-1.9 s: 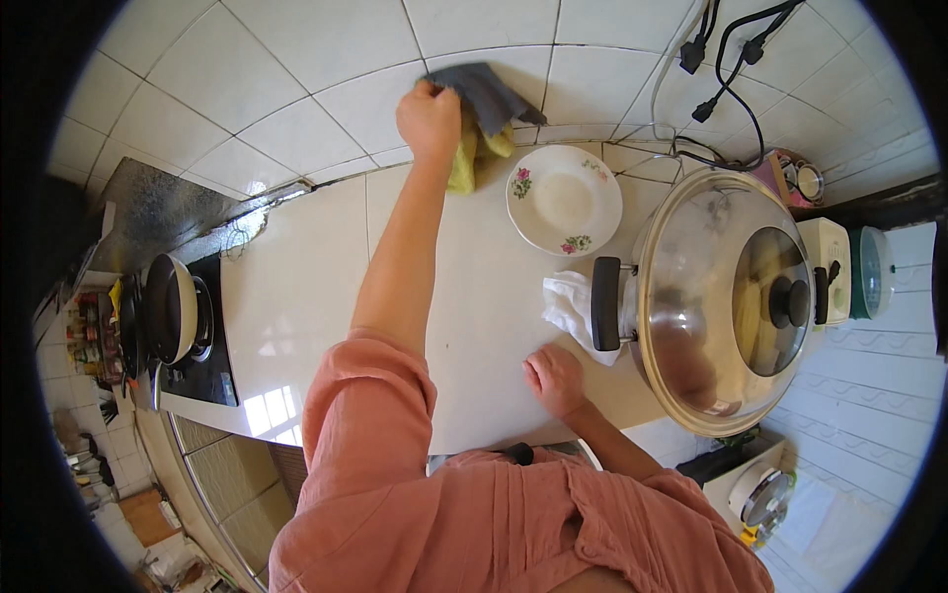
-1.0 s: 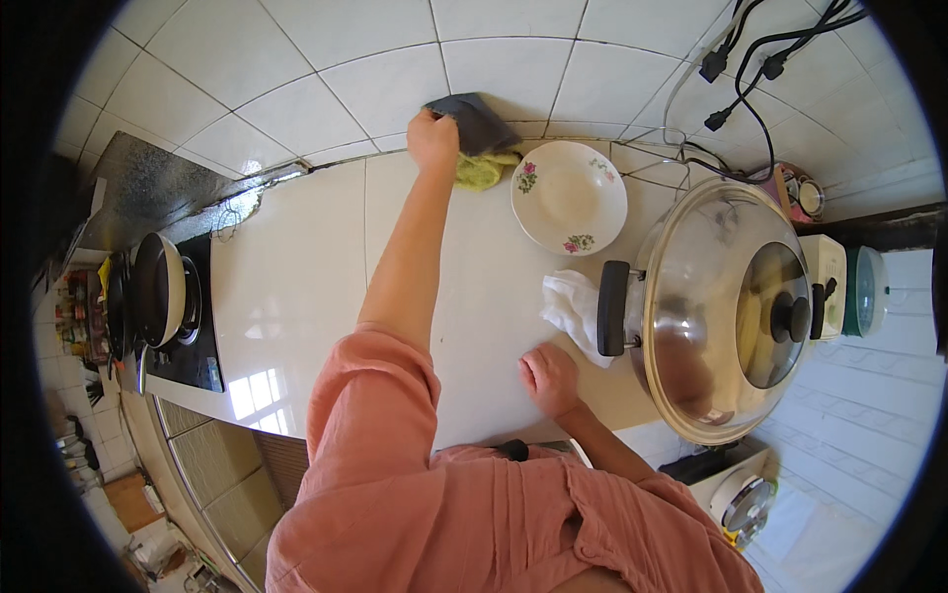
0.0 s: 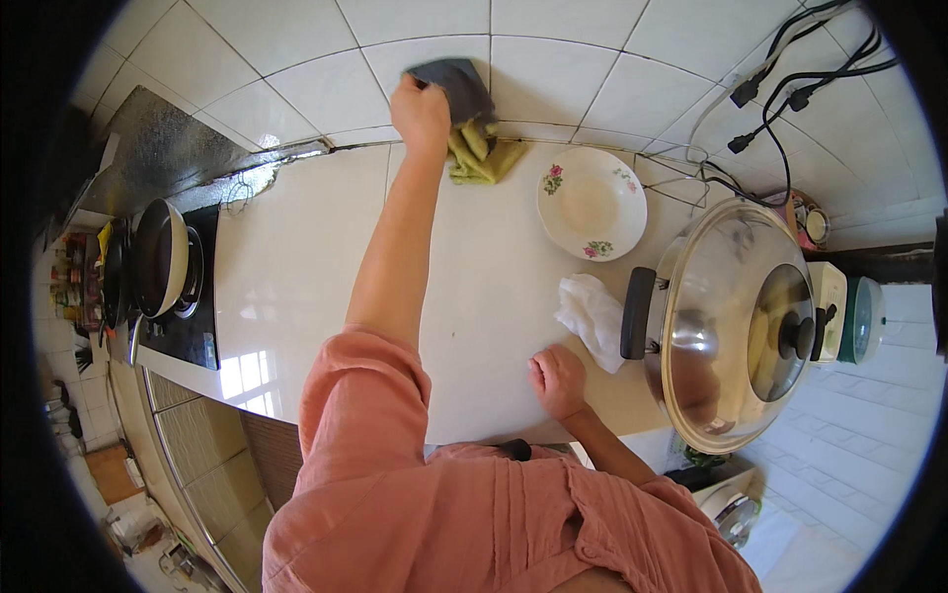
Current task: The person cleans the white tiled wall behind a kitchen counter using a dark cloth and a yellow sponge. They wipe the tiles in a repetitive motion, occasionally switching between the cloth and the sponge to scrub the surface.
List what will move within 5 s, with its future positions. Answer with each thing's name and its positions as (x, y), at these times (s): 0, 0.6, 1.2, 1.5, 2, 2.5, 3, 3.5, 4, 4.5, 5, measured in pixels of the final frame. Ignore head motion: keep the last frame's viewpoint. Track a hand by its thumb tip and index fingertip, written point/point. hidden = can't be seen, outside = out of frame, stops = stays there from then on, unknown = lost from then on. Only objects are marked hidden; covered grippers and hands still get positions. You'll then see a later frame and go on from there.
dark gray and yellow-green cleaning cloth: (467, 119) (462, 137) (420, 193) (419, 194) (419, 147) (389, 134) (413, 149) (392, 151) (332, 128) (313, 141) (383, 141)
left hand: (427, 89)/(428, 87) (429, 124)/(435, 111) (350, 241)/(340, 218) (349, 241)/(339, 219) (347, 245)/(337, 222) (349, 247)/(338, 224) (353, 247)/(342, 222) (355, 249)/(342, 223) (357, 247)/(344, 221) stops
right hand: (532, 362)/(539, 364) (535, 362)/(540, 363) (486, 238)/(489, 236) (469, 155)/(475, 153) (392, 113)/(397, 108) (367, 101)/(376, 95) (359, 125)/(368, 121) (341, 127)/(352, 120) (293, 109)/(302, 99) (257, 133)/(262, 122) (355, 126)/(364, 117)

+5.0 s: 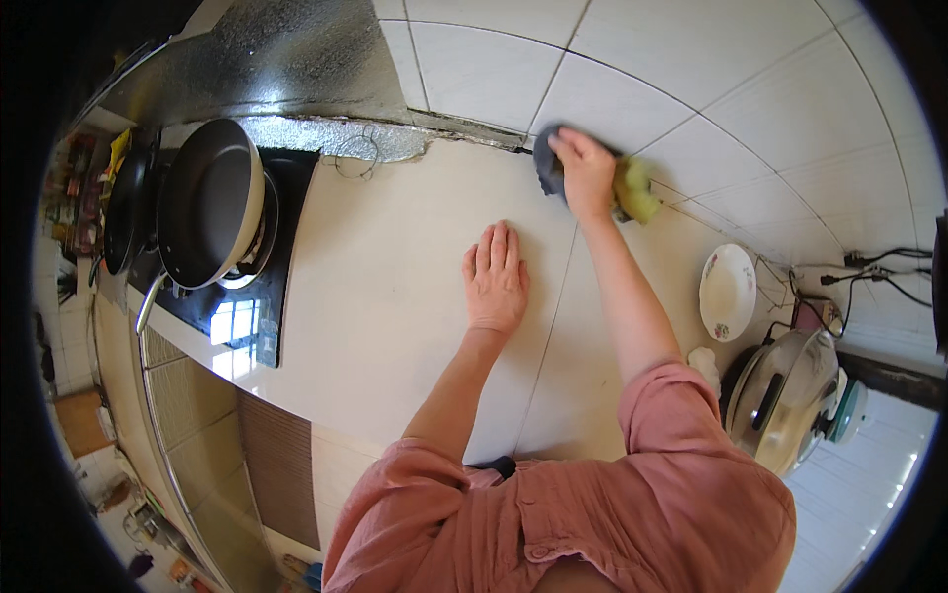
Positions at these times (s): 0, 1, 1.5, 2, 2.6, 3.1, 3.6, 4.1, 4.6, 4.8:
dark gray and yellow-green cleaning cloth: (595, 173) (624, 194) (679, 198) (688, 208) (593, 186) (588, 176) (600, 173) (607, 239) (569, 326) (616, 278)
left hand: (520, 264)/(510, 231) (507, 268)/(501, 235) (501, 264)/(495, 232) (503, 259)/(497, 228) (504, 260)/(498, 230) (520, 258)/(511, 226) (520, 256)/(513, 225) (466, 361)/(442, 336) (464, 357)/(442, 335) (469, 374)/(456, 350)
right hand: (565, 139)/(572, 132) (648, 168)/(653, 166) (724, 178)/(721, 177) (725, 187)/(722, 188) (604, 152)/(603, 136) (565, 158)/(562, 128) (599, 160)/(598, 128) (596, 226)/(607, 201) (558, 321)/(564, 291) (586, 271)/(603, 252)

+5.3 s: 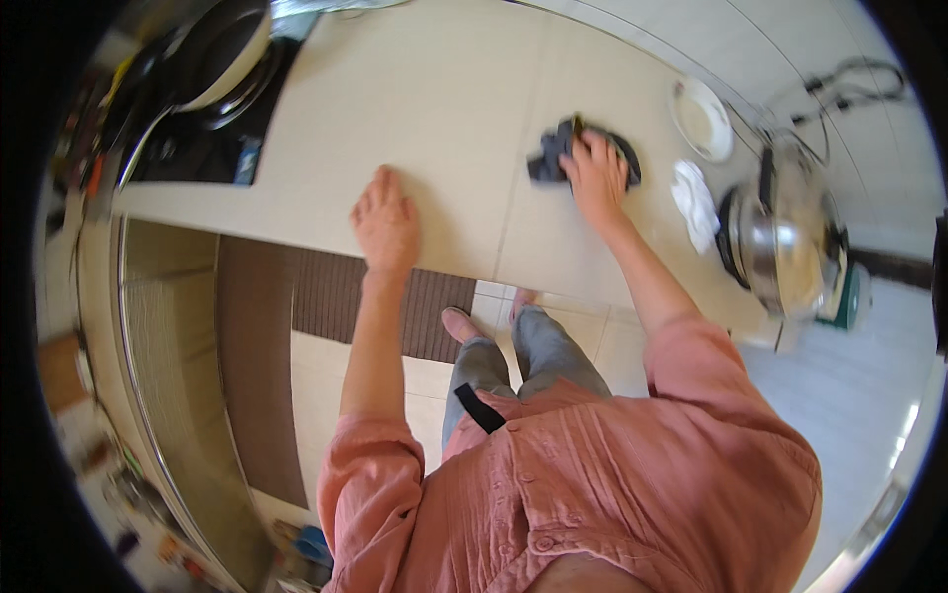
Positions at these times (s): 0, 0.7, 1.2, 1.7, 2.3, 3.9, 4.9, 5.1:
dark gray and yellow-green cleaning cloth: (582, 157) (595, 144) (623, 127) (601, 81) (645, 18) (570, 7) (560, 25) outside
left hand: (406, 200)/(392, 173) (394, 183)/(375, 157) (387, 188)/(369, 163) (384, 190)/(364, 165) (384, 192)/(362, 168) (392, 196)/(371, 171) (400, 191)/(379, 165) (396, 200)/(374, 174)
right hand: (562, 165)/(571, 147) (563, 154)/(580, 138) (595, 130)/(606, 113) (569, 78)/(580, 70) outside outside outside outside

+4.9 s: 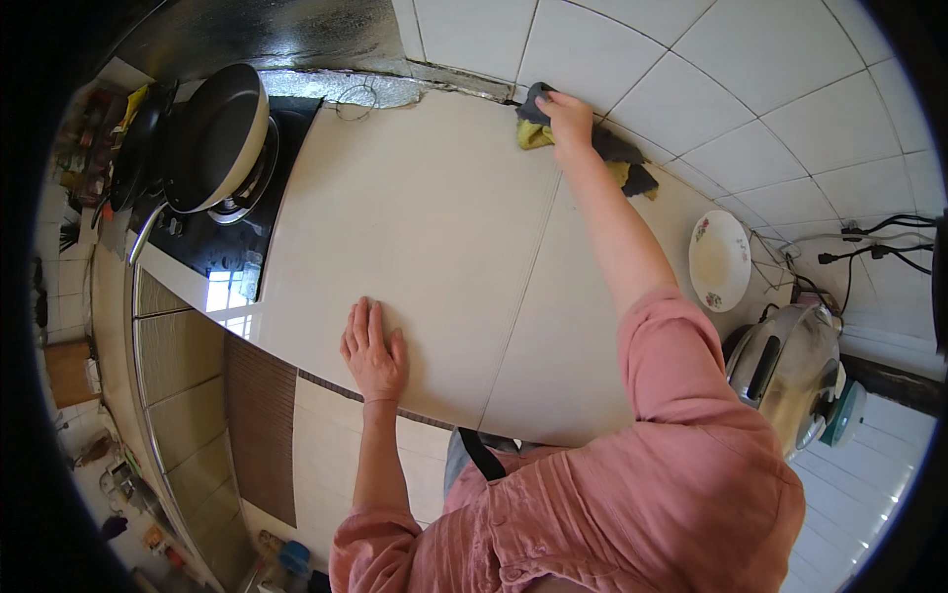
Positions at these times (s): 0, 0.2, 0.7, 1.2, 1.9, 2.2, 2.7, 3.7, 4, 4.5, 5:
dark gray and yellow-green cleaning cloth: (575, 138) (540, 102) (577, 150) (589, 188) (516, 155) (515, 120) (498, 105) (507, 109) (466, 106) (463, 58) (469, 64)
left hand: (394, 332)/(374, 305) (391, 340)/(369, 313) (390, 335)/(370, 309) (534, 278)/(544, 227) (459, 94)/(473, 84) (489, 66)/(475, 53) (504, 77)/(493, 60) (536, 98)/(526, 84) (455, 68)/(444, 59) (472, 41)/(465, 15) (517, 54)/(518, 36)
right hand: (532, 94)/(539, 88) (532, 60)/(533, 51) (557, 117)/(546, 110) (585, 177)/(581, 167) (606, 287)/(632, 267) stops

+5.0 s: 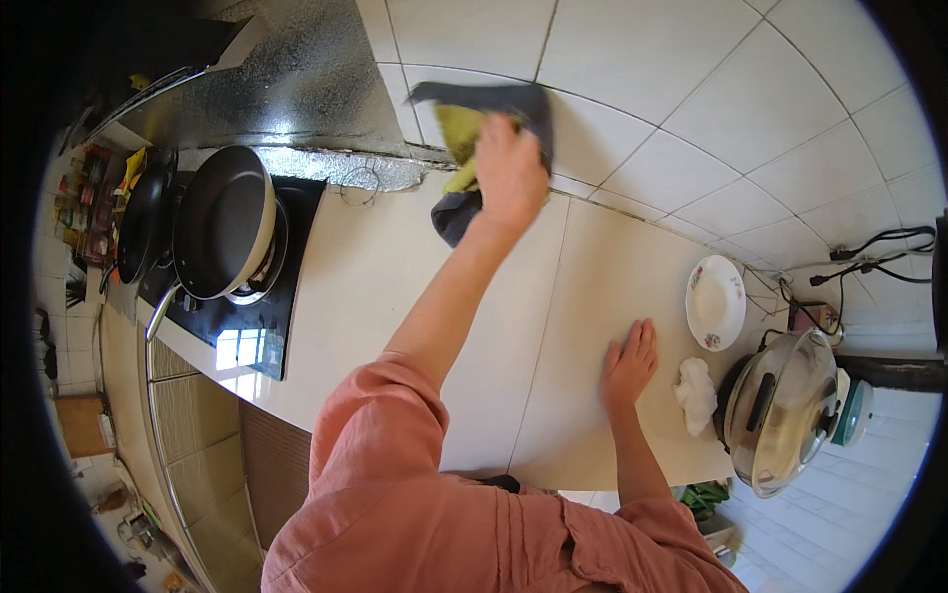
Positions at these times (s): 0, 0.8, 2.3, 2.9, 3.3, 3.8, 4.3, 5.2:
dark gray and yellow-green cleaning cloth: (483, 148) (539, 148) (667, 156) (689, 182) (707, 167) (746, 133) (769, 52) outside
left hand: (528, 136)/(528, 118) (549, 139)/(547, 130) (683, 179)/(708, 174) (696, 191)/(721, 179) (712, 158)/(740, 143) (761, 118)/(778, 102) (784, 85)/(806, 76) (752, 2)/outside
right hand: (617, 342)/(643, 321) (613, 344)/(638, 322) (605, 346)/(632, 325) stops

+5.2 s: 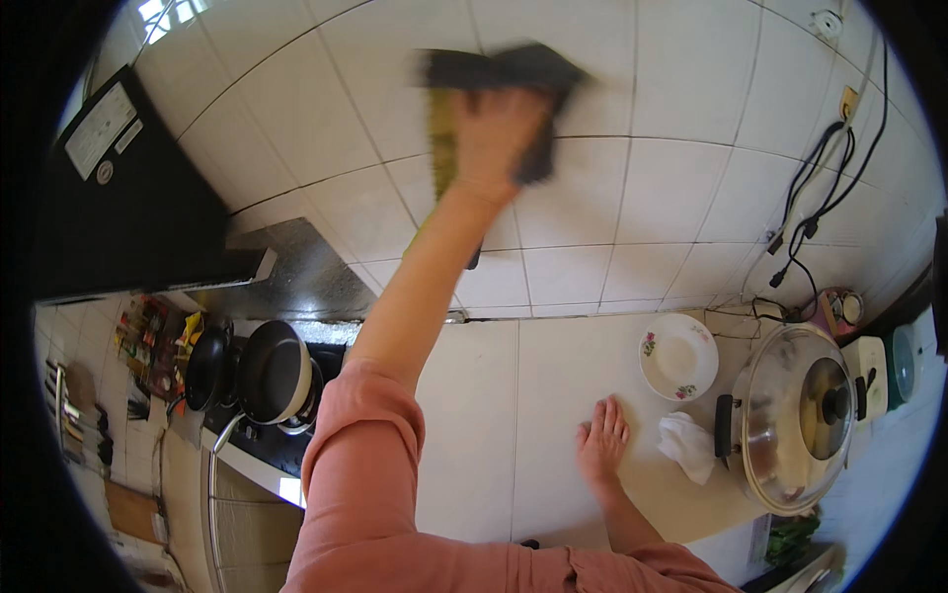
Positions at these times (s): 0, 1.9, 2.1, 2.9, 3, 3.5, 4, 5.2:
dark gray and yellow-green cleaning cloth: (492, 116) (641, 195) (611, 258) (602, 269) (592, 289) (562, 332) (522, 385) (580, 357)
left hand: (516, 115)/(506, 100) (653, 174)/(661, 154) (609, 262)/(607, 229) (593, 272)/(620, 259) (582, 285)/(608, 274) (560, 343)/(580, 319) (466, 413)/(452, 388) (440, 412)/(426, 394)
right hand: (581, 429)/(602, 404) (577, 429)/(597, 404) (574, 429)/(594, 404) (577, 428)/(597, 403) (576, 428)/(596, 403) (577, 427)/(596, 402) (586, 426)/(602, 402) (625, 284)/(632, 289)

